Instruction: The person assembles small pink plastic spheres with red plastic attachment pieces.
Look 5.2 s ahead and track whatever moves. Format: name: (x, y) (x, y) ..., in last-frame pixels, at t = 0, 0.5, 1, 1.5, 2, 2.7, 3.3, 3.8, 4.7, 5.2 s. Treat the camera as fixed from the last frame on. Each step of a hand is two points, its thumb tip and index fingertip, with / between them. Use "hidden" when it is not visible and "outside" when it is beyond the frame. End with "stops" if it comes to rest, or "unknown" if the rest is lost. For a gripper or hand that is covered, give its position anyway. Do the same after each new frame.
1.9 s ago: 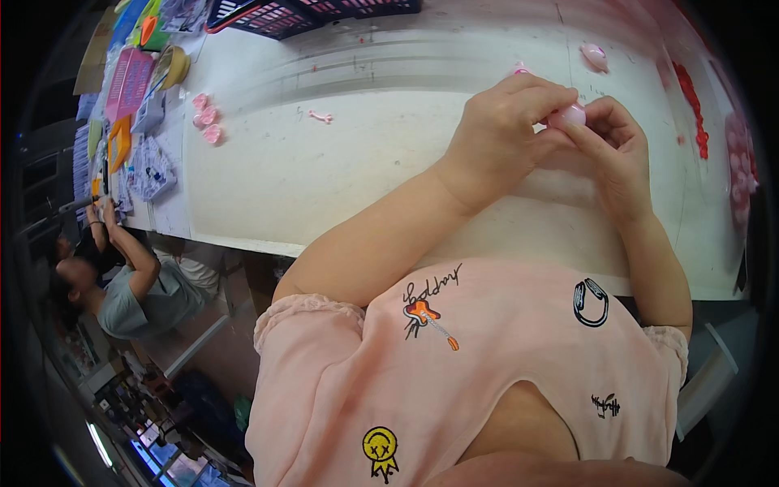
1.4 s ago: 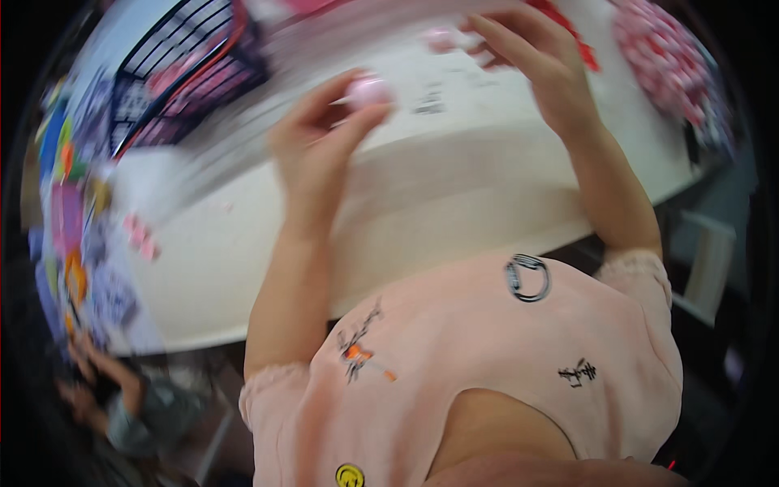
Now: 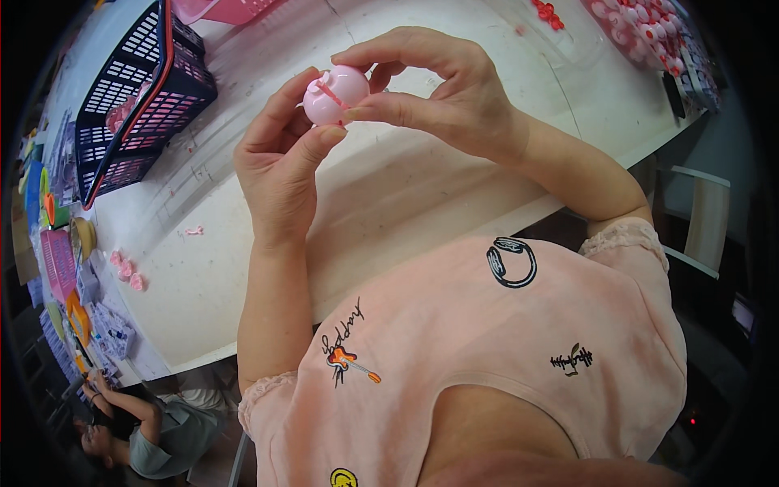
pink plastic sphere half: (321, 103) (320, 100) (329, 103) (312, 109) (302, 120) (277, 123) (294, 127) (362, 109) (430, 118) (440, 131)
pink plastic sphere half: (348, 86) (345, 94) (354, 97) (323, 111) (303, 125) (277, 131) (291, 135) (355, 120) (431, 120) (441, 133)
left hand: (342, 128)/(310, 74) (340, 121)/(310, 72) (349, 129)/(319, 73) (332, 130)/(311, 86) (302, 139)/(293, 96) (281, 143)/(263, 100) (297, 150)/(275, 104) (365, 126)/(341, 85) (437, 133)/(426, 90) (451, 141)/(430, 98)
right hand: (367, 111)/(345, 64) (364, 115)/(343, 73) (366, 118)/(346, 79) (352, 114)/(343, 99) outside (498, 29)/(488, 21) (446, 111)/(450, 103) (448, 116)/(451, 108) (471, 106)/(461, 90) (475, 122)/(464, 103)

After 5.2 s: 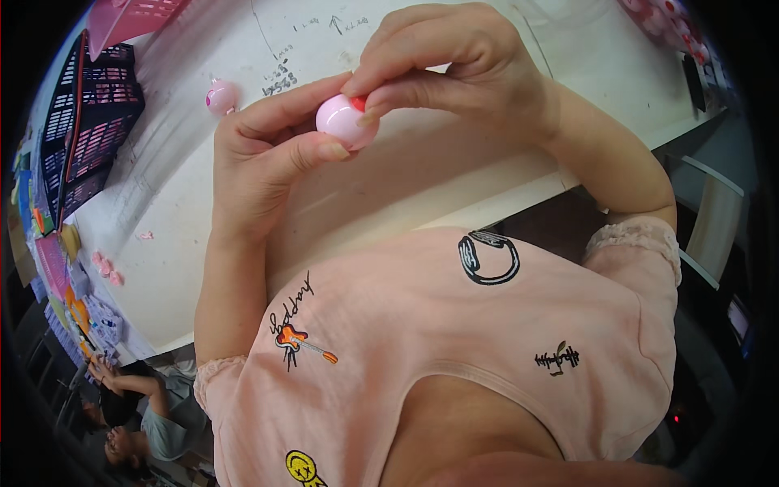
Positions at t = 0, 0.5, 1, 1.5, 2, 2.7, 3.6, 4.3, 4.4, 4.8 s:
pink plastic sphere half: (343, 123) (321, 96) (332, 110) (319, 82) (302, 89) (247, 108) (244, 92) (274, 97) (254, 85) (269, 85)
pink plastic sphere half: (353, 122) (334, 94) (342, 109) (331, 80) (312, 89) (256, 108) (255, 90) (282, 89) (263, 78) (278, 79)
small red plastic cap: (359, 102) (336, 81) (354, 104) (315, 53) (296, 68) (226, 103) hidden hidden hidden hidden
left hand: (345, 141)/(341, 78) (336, 124)/(315, 60) (339, 132)/(327, 72) (317, 93)/(311, 41) (301, 103)/(295, 60) (241, 121)/(240, 73) (211, 109)/(241, 53) (261, 116)/(275, 57) (232, 100)/(248, 46) (241, 96)/(262, 47)
right hand: (377, 112)/(358, 87) (369, 50)/(345, 40) (347, 83)/(342, 109) (369, 58)/(349, 28) (357, 105)/(320, 65) outside outside outside outside (350, 46)/(328, 15)

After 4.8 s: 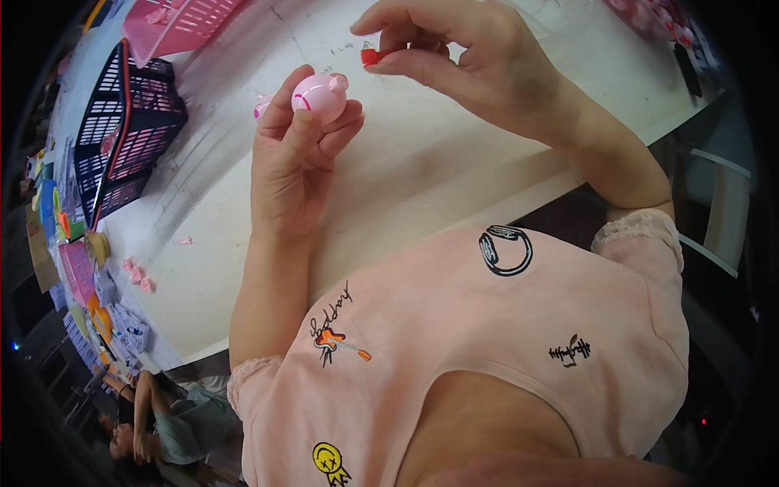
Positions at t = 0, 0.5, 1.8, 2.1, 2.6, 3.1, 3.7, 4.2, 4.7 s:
pink plastic sphere half: (316, 100) (329, 103) (345, 111) (351, 113) (346, 111) (351, 114) stops
pink plastic sphere half: (324, 95) (335, 100) (349, 108) (355, 110) (350, 108) (356, 111) stops
red plastic attachment piece: (370, 56) (365, 80) (372, 98) (378, 102) (374, 96) (376, 100) (380, 96) stops
left hand: (295, 107)/(306, 68) (311, 104)/(325, 75) (331, 113)/(346, 84) (345, 119)/(350, 83) (352, 119)/(342, 83) (332, 112)/(355, 92) (343, 114)/(350, 87) (356, 122)/(344, 84) (339, 114)/(350, 88)
right hand: (389, 66)/(371, 41) (393, 79)/(383, 61) (389, 106)/(383, 82) (388, 112)/(386, 85) (384, 110)/(370, 82) (388, 111)/(380, 90) (392, 98)/(394, 91) (389, 93)/(385, 92) (391, 109)/(386, 82)

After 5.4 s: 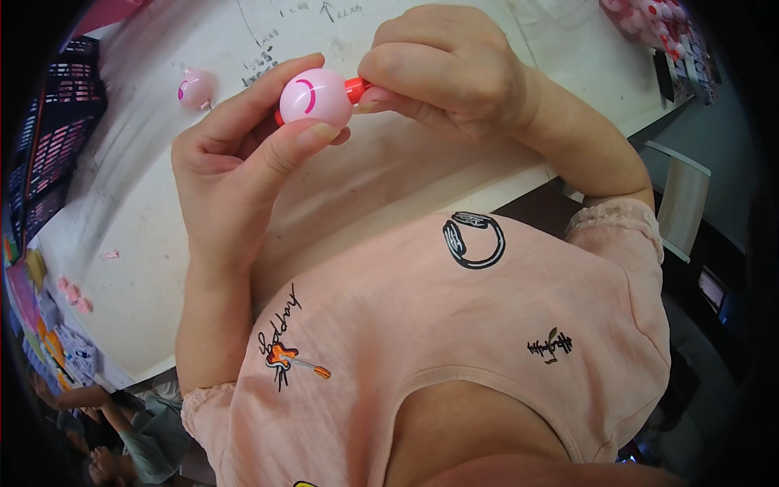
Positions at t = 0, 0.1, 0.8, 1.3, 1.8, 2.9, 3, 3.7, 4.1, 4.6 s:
pink plastic half shell: hidden hidden hidden hidden hidden hidden hidden (118, 165) (153, 141) (160, 136)
left hand: (320, 119)/(313, 66) (320, 121)/(305, 67) (321, 110)/(317, 61) (393, 146)/(411, 129) (404, 208)/(435, 196) (53, 109)/(51, 119) unknown
right hand: (370, 104)/(387, 78) (364, 98)/(365, 71) unknown

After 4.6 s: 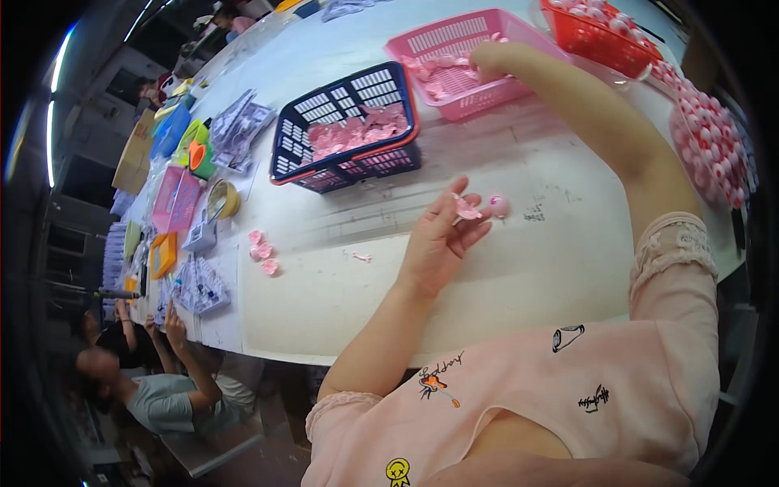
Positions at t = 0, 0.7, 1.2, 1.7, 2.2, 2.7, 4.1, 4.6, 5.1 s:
pink plastic half shell: (466, 208) (477, 214) (475, 210) (477, 211) (465, 208) (481, 209) (509, 224) (527, 230) (536, 214)
pink half shell with smile mark: hidden hidden hidden hidden (513, 155) (541, 211) (545, 221) (552, 214) (564, 185)
left hand: (447, 197)/(460, 180) (467, 206)/(475, 186) (467, 204)/(472, 186) (469, 205)/(474, 185) (457, 202)/(465, 185) (483, 211)/(480, 189) (515, 237)/(507, 204) (524, 244)/(527, 211) (543, 235)/(535, 217)
right hand: (478, 80)/(480, 69) (457, 76)/(455, 67) (489, 70)/(489, 70) (417, 87)/(416, 83) (521, 138)/(507, 142) (549, 199)/(549, 185) (547, 236)/(548, 206) (554, 226)/(544, 197) (565, 201)/(558, 171)

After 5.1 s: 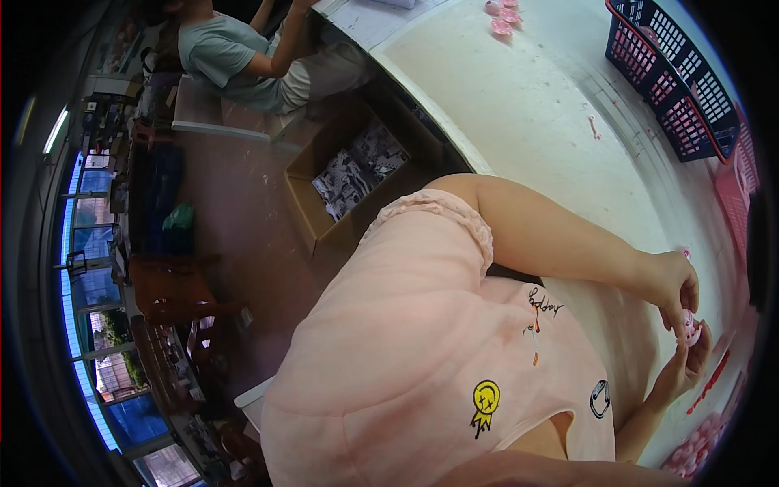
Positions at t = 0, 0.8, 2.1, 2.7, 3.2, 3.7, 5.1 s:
pink plastic half shell: (688, 323) (676, 315) (674, 317) (676, 324) (676, 323) (671, 317) (687, 283)
pink half shell with smile mark: (694, 332) (670, 343) (678, 342) (672, 338) (673, 333) (668, 327) (686, 292)
left hand: (677, 338)/(681, 320) (676, 323)/(681, 313) (665, 333)/(686, 311) (662, 333)/(680, 316) (664, 333)/(679, 313) (662, 333)/(676, 312) (677, 295)/(697, 278)
right hand: (684, 339)/(701, 323) (657, 345)/(686, 337) (664, 349)/(692, 337) (663, 350)/(692, 336) (667, 343)/(689, 335) (659, 333)/(682, 320) (688, 307)/(678, 301)

